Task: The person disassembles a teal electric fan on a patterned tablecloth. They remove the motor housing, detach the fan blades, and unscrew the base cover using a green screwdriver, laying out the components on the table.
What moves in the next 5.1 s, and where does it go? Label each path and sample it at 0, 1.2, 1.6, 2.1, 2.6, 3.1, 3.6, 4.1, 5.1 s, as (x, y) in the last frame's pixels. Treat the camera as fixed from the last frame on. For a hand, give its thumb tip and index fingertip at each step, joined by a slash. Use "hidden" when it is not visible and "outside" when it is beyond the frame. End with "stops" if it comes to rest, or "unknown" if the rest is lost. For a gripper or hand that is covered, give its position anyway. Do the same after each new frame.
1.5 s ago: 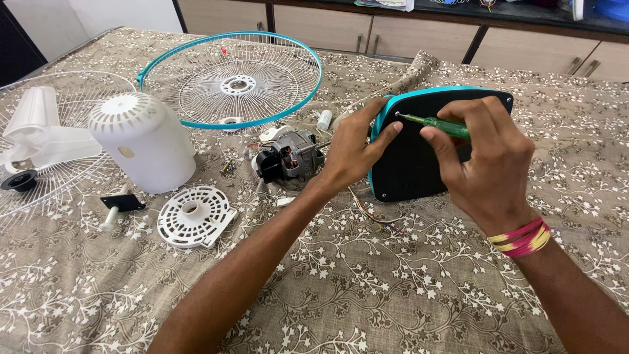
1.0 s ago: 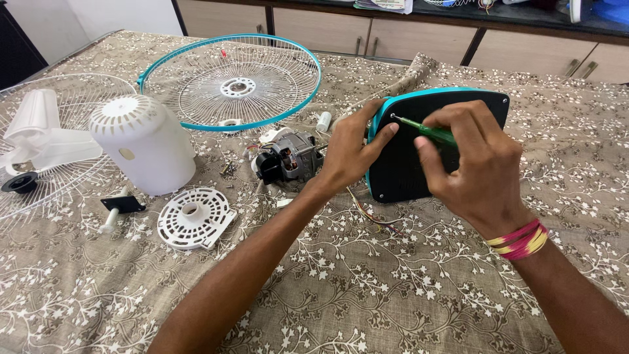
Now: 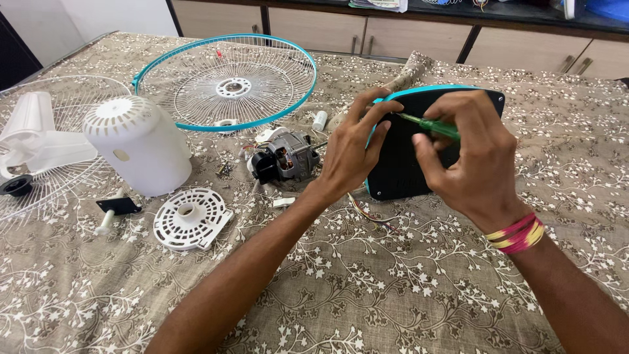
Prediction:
teal fan base with black bottom cover: (430, 142) (427, 143) (427, 144) (425, 143) (430, 142) (424, 143) (424, 143) (430, 143) (431, 127)
green screwdriver: (431, 126) (430, 127) (427, 121) (429, 126) (429, 127) (419, 125) (429, 124) (428, 128) (376, 208)
left hand: (390, 125)/(398, 108) (389, 124)/(388, 113) (389, 124)/(388, 113) (389, 123)/(387, 113) (390, 123)/(390, 112) (388, 123)/(388, 111) stops
right hand: (420, 134)/(435, 119) (416, 137)/(437, 125) (435, 130)/(434, 131) (420, 128)/(432, 114) (410, 142)/(433, 120) (429, 132)/(428, 130) (425, 125)/(434, 112) (409, 145)/(434, 117) (400, 161)/(408, 153)

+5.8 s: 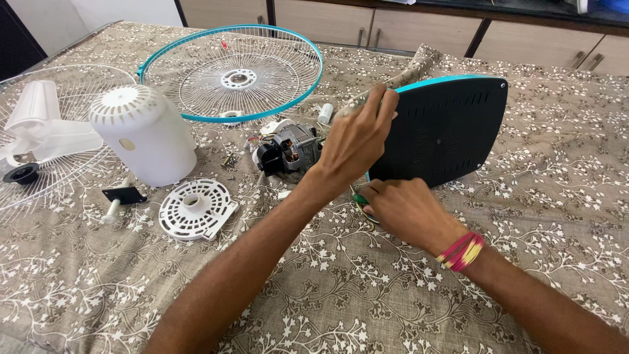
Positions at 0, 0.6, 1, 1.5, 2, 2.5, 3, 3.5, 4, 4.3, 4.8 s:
green screwdriver: (362, 200) (446, 125) (446, 112) (441, 114) (441, 113) (435, 139) (436, 128) (425, 120) (428, 121) (424, 121) (431, 120)
left hand: (392, 113)/(389, 99) (390, 110)/(386, 100) (390, 111)/(386, 100) (390, 111)/(389, 102) (390, 110)/(389, 104) (392, 111)/(389, 98) (390, 112)/(385, 110) stops
right hand: (365, 209)/(369, 193) (455, 114)/(452, 113) (445, 113)/(455, 101) (442, 117)/(450, 104) (443, 114)/(452, 105) (416, 131)/(430, 126) (421, 129)/(439, 114) (440, 130)/(440, 128) (428, 123)/(440, 106) (438, 127)/(435, 122) (429, 124)/(439, 114)

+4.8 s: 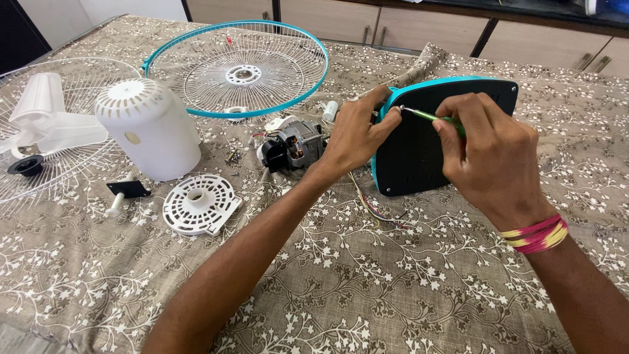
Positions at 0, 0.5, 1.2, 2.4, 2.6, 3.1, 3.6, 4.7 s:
green screwdriver: (439, 119) (442, 120) (444, 105) (451, 131) (456, 130) (455, 132) (457, 131) (552, 97)
left hand: (396, 111)/(391, 107) (395, 110)/(391, 106) (402, 113)/(411, 74) (403, 113)/(410, 99) (405, 114)/(408, 107) (374, 136)/(379, 140) (305, 182)/(306, 184) (376, 138)/(369, 119)
right hand: (436, 123)/(447, 113) (436, 128)/(448, 115) (449, 116)/(448, 101) (433, 128)/(439, 114) (435, 126)/(441, 113) (434, 125)/(441, 117) (438, 126)/(444, 119) (526, 106)/(533, 97)

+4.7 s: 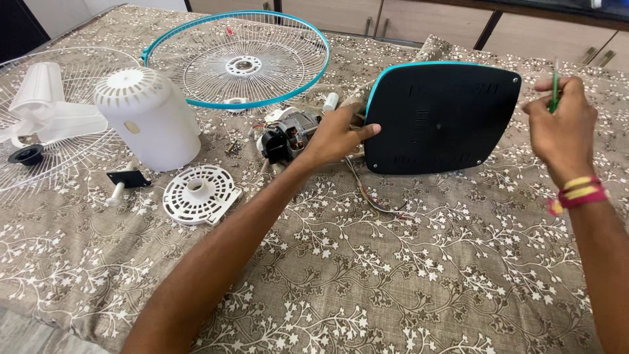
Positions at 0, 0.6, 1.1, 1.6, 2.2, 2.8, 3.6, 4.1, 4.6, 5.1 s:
green screwdriver: (554, 90) (416, 200) (417, 198) (417, 199) (421, 201) (420, 196) (423, 197) (423, 198) stops
small silver screw: (374, 165) (374, 165) (391, 177) stops
left hand: (376, 131)/(369, 112) (386, 163)/(373, 126) (385, 175)/(380, 133) (384, 176)/(377, 131) (386, 178)/(377, 132) stops
right hand: (527, 99)/(535, 90) (414, 204)/(417, 202) (420, 202)/(421, 202) (422, 201)/(419, 208) (419, 200)/(421, 200) (416, 201)/(416, 191) (419, 202)/(423, 198) (416, 200)/(428, 193) (421, 204)/(426, 197) (417, 206)/(424, 197)

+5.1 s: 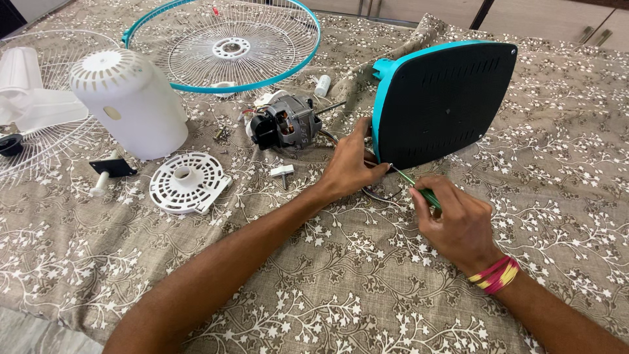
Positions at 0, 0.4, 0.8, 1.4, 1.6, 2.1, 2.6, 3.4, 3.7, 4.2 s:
right hand: (414, 193)/(421, 184) (418, 190)/(425, 187) (416, 192)/(422, 187) (420, 189)/(426, 185) (421, 189)/(428, 184) (428, 183)/(434, 181) (422, 190)/(427, 184) (426, 187)/(433, 177) (423, 186)/(435, 174) (425, 188)/(429, 180)

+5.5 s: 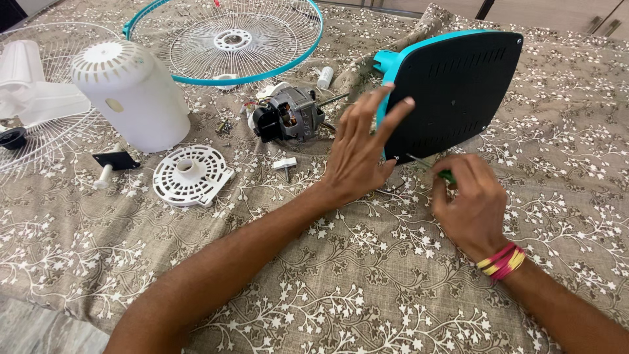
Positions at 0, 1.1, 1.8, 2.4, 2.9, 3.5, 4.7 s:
teal fan base with black bottom cover: (449, 95) (442, 96) (442, 96) (445, 95) (444, 94) (439, 106) (399, 101)
green screwdriver: (439, 171) (440, 173) (436, 173) (434, 173) (439, 176) (514, 149) (544, 93)
left hand: (395, 160)/(405, 102) (389, 148)/(384, 146) (314, 171)/(319, 176) (361, 126)/(360, 118) (383, 143)/(369, 115) (361, 140)/(349, 121) (477, 46)/(435, 54)
right hand: (440, 174)/(439, 171) (439, 176)/(440, 170) (434, 175)/(439, 170) (439, 169)/(438, 171) (441, 167)/(447, 174) (501, 145)/(509, 155) (532, 96)/(542, 72)

